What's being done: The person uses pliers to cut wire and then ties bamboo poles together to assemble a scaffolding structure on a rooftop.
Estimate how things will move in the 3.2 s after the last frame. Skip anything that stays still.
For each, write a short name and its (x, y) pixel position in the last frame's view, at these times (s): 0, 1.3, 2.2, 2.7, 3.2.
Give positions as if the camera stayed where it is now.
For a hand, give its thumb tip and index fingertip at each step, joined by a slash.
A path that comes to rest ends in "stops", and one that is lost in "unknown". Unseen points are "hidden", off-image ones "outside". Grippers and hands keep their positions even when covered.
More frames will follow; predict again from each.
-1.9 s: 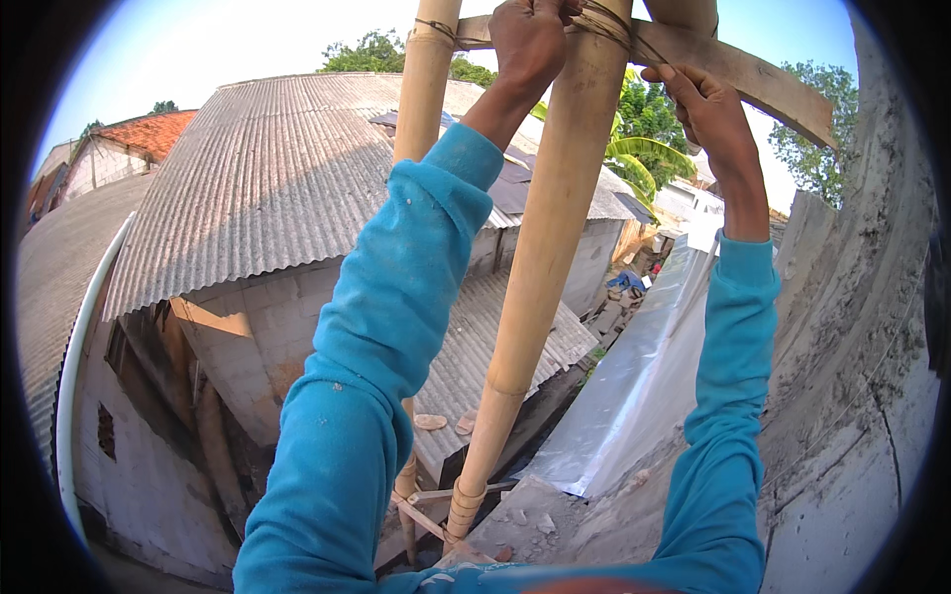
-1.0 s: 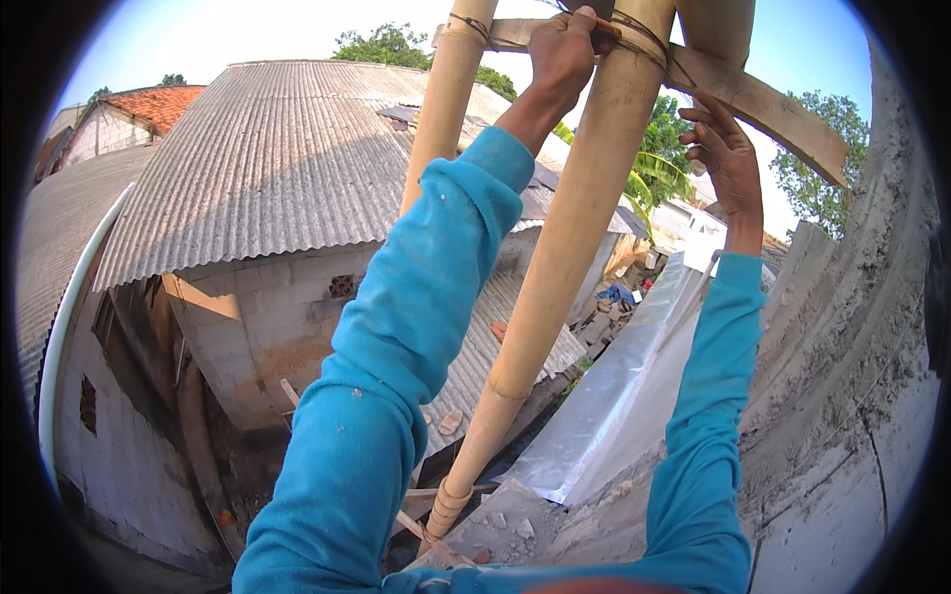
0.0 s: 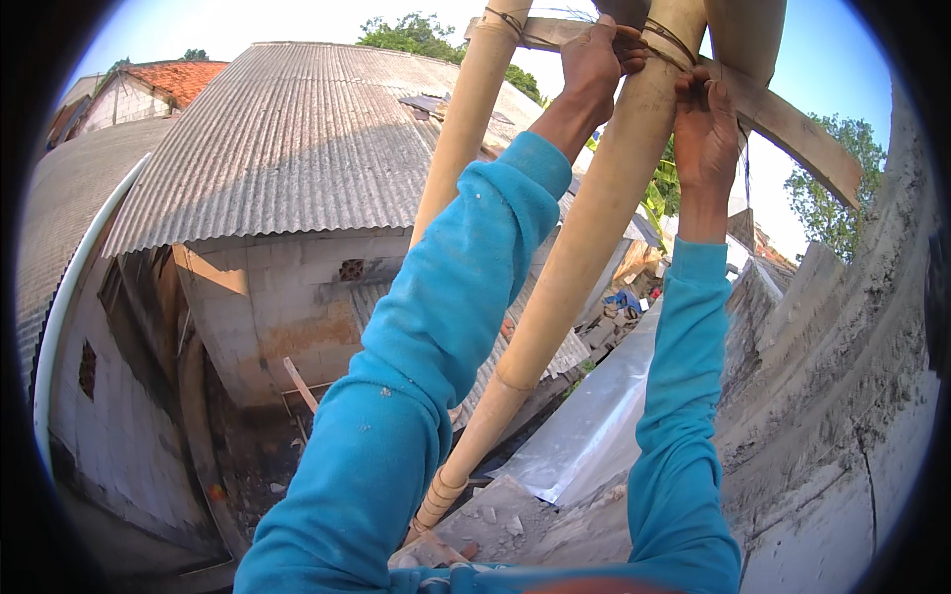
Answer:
left hand: (607, 17)/(634, 32) (594, 18)/(614, 18) (599, 14)/(600, 11) (588, 25)/(611, 42) (639, 77)/(669, 98)
right hand: (715, 86)/(708, 76) (733, 75)/(718, 97) (747, 77)/(732, 103) (740, 54)/(741, 82) (670, 10)/(683, 45)

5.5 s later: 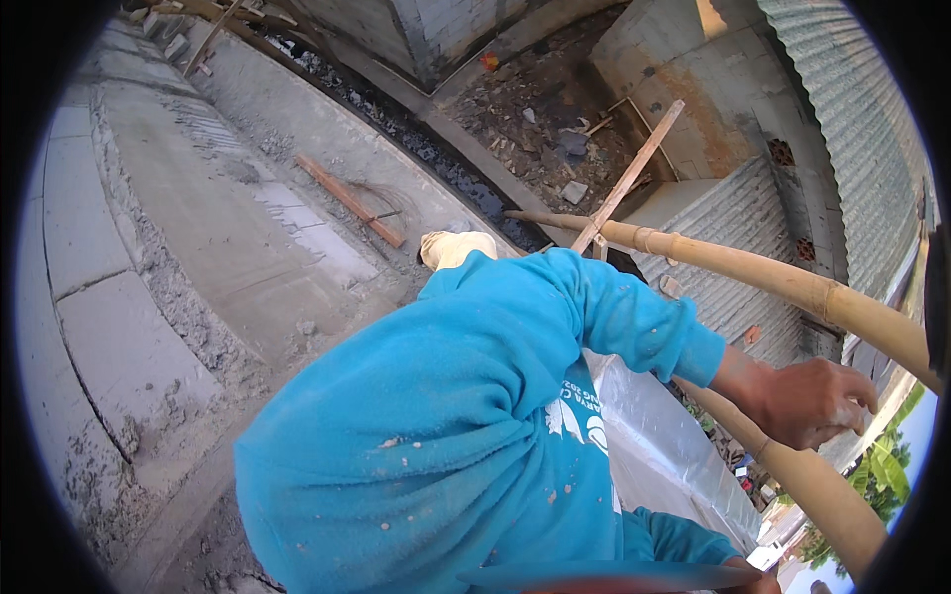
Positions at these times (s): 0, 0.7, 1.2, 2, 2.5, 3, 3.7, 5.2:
metal pliers with yellow-banded handles: (382, 217) (382, 217) (382, 217) (388, 223) (371, 232) (355, 232) (348, 235) (591, 113)
left hand: (822, 433)/(835, 433) (468, 230)/(468, 225) (405, 224)/(409, 228) (392, 224)/(399, 223) (388, 237)/(388, 235) (372, 231)/(370, 231) (361, 243)/(361, 246) (546, 146)/(559, 135)

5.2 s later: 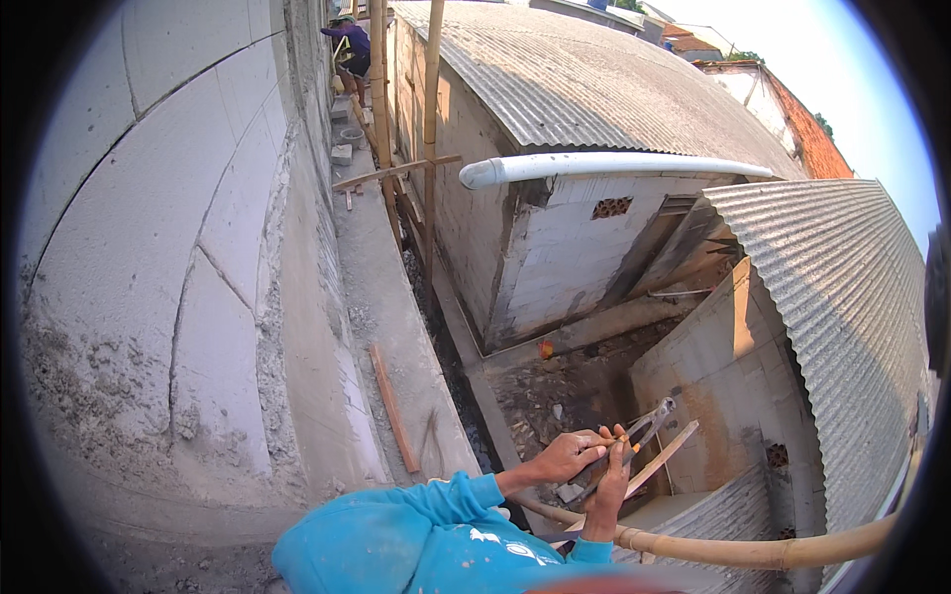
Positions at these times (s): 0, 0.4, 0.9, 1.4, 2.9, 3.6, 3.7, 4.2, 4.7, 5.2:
metal pliers with yellow-banded handles: (639, 435) (635, 535) outside hidden hidden hidden hidden hidden hidden hidden
left hand: (601, 451)/(610, 444) (610, 425)/(619, 425) (738, 346)/(746, 347) (840, 365)/(848, 363) unknown
right hand: (621, 447)/(619, 429) (646, 525)/(650, 518) outside unknown

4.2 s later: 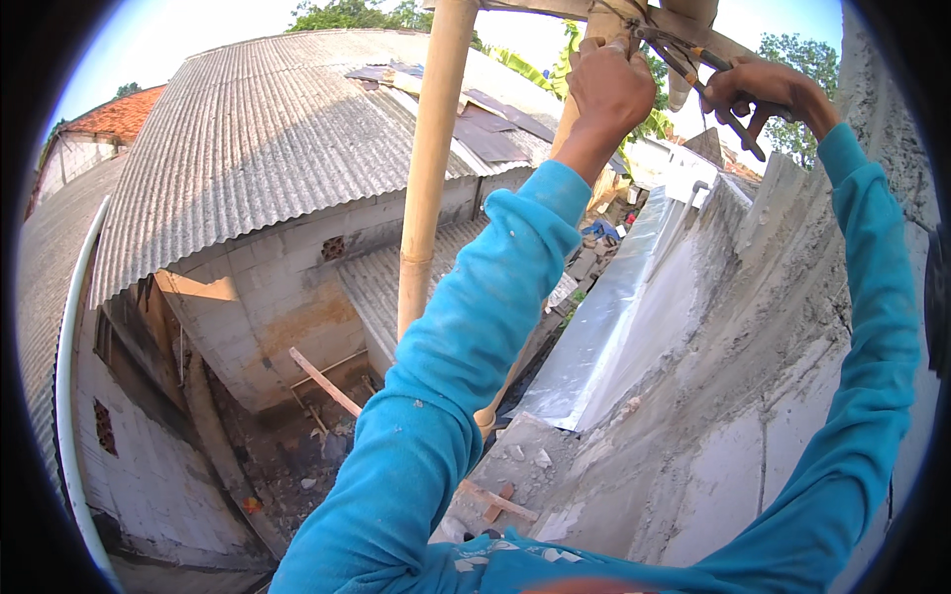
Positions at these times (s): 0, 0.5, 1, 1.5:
metal pliers with yellow-banded handles: (692, 65) (672, 90) (628, 92) (674, 84)
left hand: (630, 55)/(614, 38) (621, 67)/(612, 55) outside (616, 68)/(580, 29)
right hand: (713, 91)/(715, 103) (671, 109)/(681, 130) (620, 113)/(614, 122) (680, 107)/(690, 124)

